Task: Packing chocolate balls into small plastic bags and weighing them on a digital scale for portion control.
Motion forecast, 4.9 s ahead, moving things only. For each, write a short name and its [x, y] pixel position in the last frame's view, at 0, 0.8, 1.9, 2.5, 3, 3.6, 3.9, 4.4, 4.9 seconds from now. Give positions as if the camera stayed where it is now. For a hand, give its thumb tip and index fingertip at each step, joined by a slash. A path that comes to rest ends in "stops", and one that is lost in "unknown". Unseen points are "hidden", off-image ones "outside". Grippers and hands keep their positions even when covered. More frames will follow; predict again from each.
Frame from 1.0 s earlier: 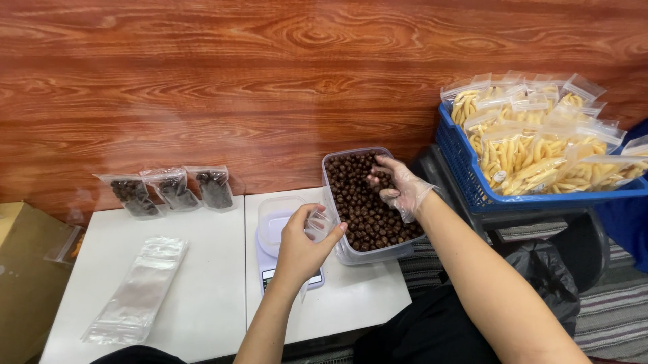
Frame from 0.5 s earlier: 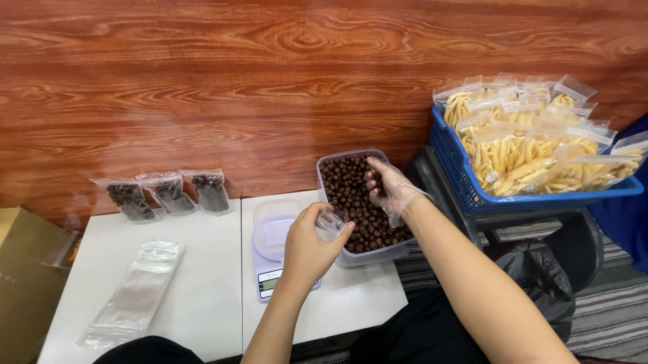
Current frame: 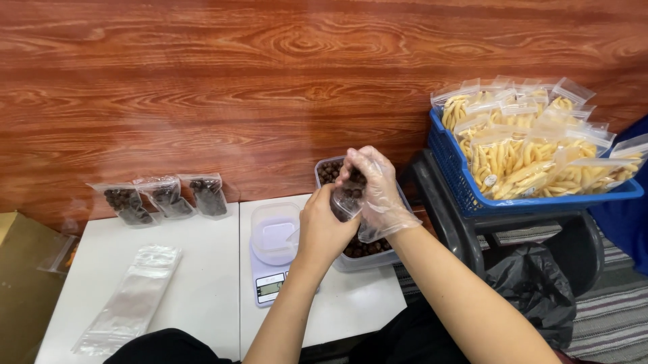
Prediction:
clear zip bag: [334, 210] [333, 213] [282, 240] [323, 256] [326, 231] [328, 207] [327, 204] [325, 207] [320, 191]
handful of chocolate balls: [353, 183] [312, 228] [292, 263] [286, 269] hidden hidden hidden hidden hidden
handful of chocolate balls: hidden hidden hidden [367, 185] [370, 174] [379, 171] [374, 177] [312, 213] hidden
left hand: [363, 212]/[344, 189] [380, 202]/[359, 181] [283, 204]/[284, 197] [361, 267]/[344, 237] [356, 237]/[334, 217] [372, 195]/[348, 175] [374, 196]/[350, 172] [369, 201]/[357, 174] [335, 168]/[320, 149]
right hand: [347, 149]/[351, 167] [398, 151]/[356, 144] [350, 199]/[344, 192] [358, 165]/[355, 170] [373, 142]/[368, 157] [386, 148]/[379, 159] [384, 155]/[366, 150] [385, 148]/[348, 139] [353, 190]/[347, 179]

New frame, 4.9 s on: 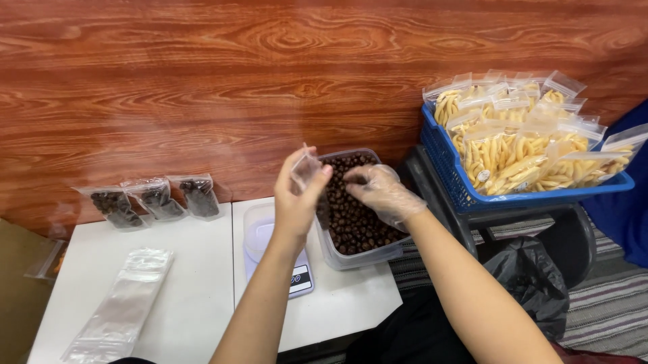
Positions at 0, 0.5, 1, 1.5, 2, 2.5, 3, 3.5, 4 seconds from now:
clear zip bag: [314, 192] [292, 215] [312, 220] [314, 205] [334, 190] [287, 214] [260, 216] [261, 231] [255, 243]
left hand: [329, 169]/[313, 150] [325, 206]/[307, 189] [346, 215]/[324, 199] [352, 196]/[334, 177] [358, 190]/[343, 169] [309, 208]/[323, 206] [269, 206]/[279, 197] [241, 241]/[250, 220] [207, 257]/[217, 218]
right hand: [349, 190]/[342, 179] [339, 206]/[343, 190] [340, 177]/[336, 172] [344, 170]/[337, 160] [361, 170]/[350, 161] [337, 206]/[308, 204] [274, 199]/[272, 198] [279, 228]/[269, 226] [301, 229]/[282, 230]

